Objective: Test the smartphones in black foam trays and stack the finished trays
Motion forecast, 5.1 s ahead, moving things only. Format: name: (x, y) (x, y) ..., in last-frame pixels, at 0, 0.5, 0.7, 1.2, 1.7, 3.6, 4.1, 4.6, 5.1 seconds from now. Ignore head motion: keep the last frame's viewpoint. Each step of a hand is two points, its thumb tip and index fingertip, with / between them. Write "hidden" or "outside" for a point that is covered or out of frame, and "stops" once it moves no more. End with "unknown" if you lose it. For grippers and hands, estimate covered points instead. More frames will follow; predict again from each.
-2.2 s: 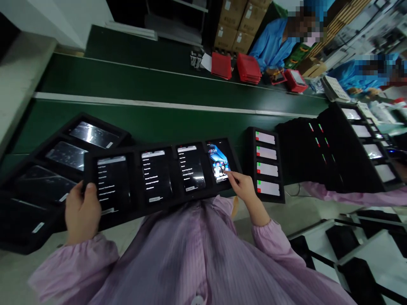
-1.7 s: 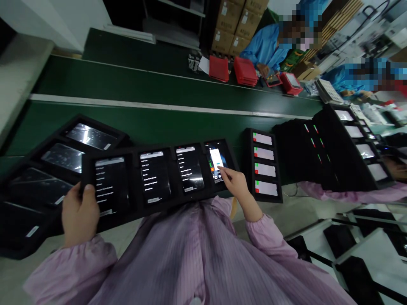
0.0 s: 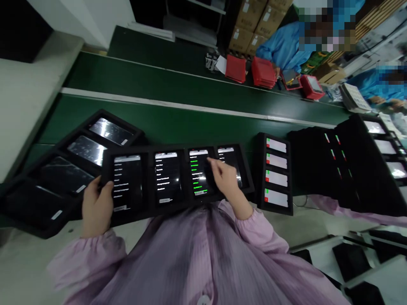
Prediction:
left hand: (108, 180)/(102, 174) (112, 167)/(106, 166) unknown
right hand: (209, 162)/(203, 159) (175, 168)/(170, 164) (185, 170)/(178, 165) (176, 174)/(169, 169) (201, 166)/(193, 165) (212, 196)/(209, 202) (161, 211)/(161, 211) (189, 203)/(181, 205) (187, 208)/(184, 216)

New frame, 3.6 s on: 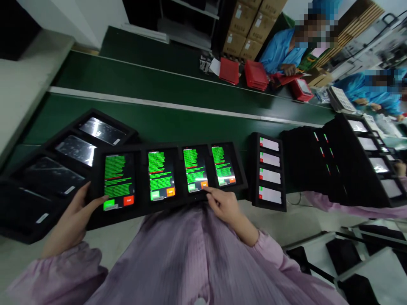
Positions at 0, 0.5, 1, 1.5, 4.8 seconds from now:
black foam tray of four phones: (174, 174) (180, 172) (181, 171) (180, 172) (274, 171)
black foam tray of four phones: (64, 165) (64, 165) (64, 165) (64, 165) (173, 172)
left hand: (110, 192)/(101, 177) (116, 194)/(101, 177) (106, 195)/(101, 177) (104, 191)/(97, 175) (132, 178)/(102, 171)
right hand: (208, 193)/(204, 199) (155, 209)/(155, 209) (184, 200)/(176, 203) (182, 205)/(179, 214) (266, 187)/(268, 188)

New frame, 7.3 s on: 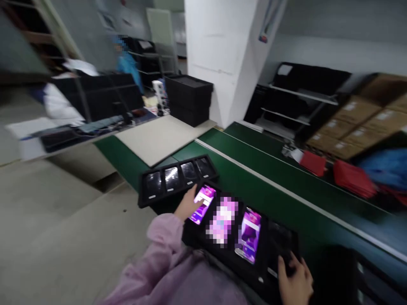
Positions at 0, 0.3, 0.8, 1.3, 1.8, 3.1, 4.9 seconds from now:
black foam tray of four phones: (236, 229) (234, 230) (232, 232) (228, 231) (231, 232) (236, 236) (232, 234)
left hand: (204, 201)/(198, 185) (193, 210)/(191, 193) (194, 212)/(191, 195) (192, 198)/(189, 197) (191, 199)/(189, 197) (192, 225)/(190, 202) (195, 224)/(191, 196)
right hand: (282, 256)/(286, 265) (240, 253)/(236, 244) (231, 238)/(232, 224) (269, 266)/(265, 253) (303, 283)/(303, 282) (238, 268)/(235, 255) (294, 289)/(283, 276)

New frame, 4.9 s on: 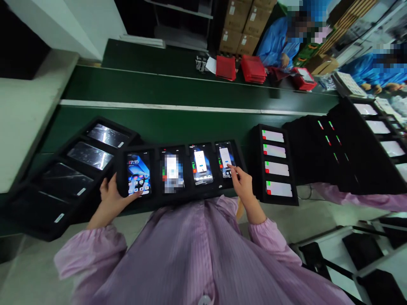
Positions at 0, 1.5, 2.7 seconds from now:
left hand: (142, 190)/(117, 171) (128, 176)/(121, 170) (130, 164)/(121, 164)
right hand: (231, 168)/(225, 166) (171, 177)/(166, 171) (194, 165)/(189, 165)

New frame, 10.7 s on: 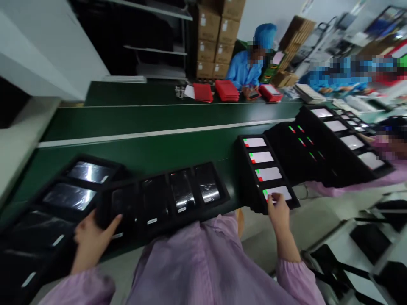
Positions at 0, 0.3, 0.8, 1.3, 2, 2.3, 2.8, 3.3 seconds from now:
left hand: (118, 210)/(92, 204) (136, 203)/(98, 197) (131, 198)/(95, 196) (130, 199)/(93, 197) (124, 200)/(95, 199) (121, 201)/(96, 199) (107, 218)/(84, 210) (111, 223)/(90, 212)
right hand: (264, 193)/(267, 195) (166, 216)/(162, 203) (158, 210)/(155, 204) (186, 196)/(186, 192) (209, 186)/(211, 184) (206, 184)/(209, 181) (215, 190)/(218, 194) (209, 188)/(206, 183)

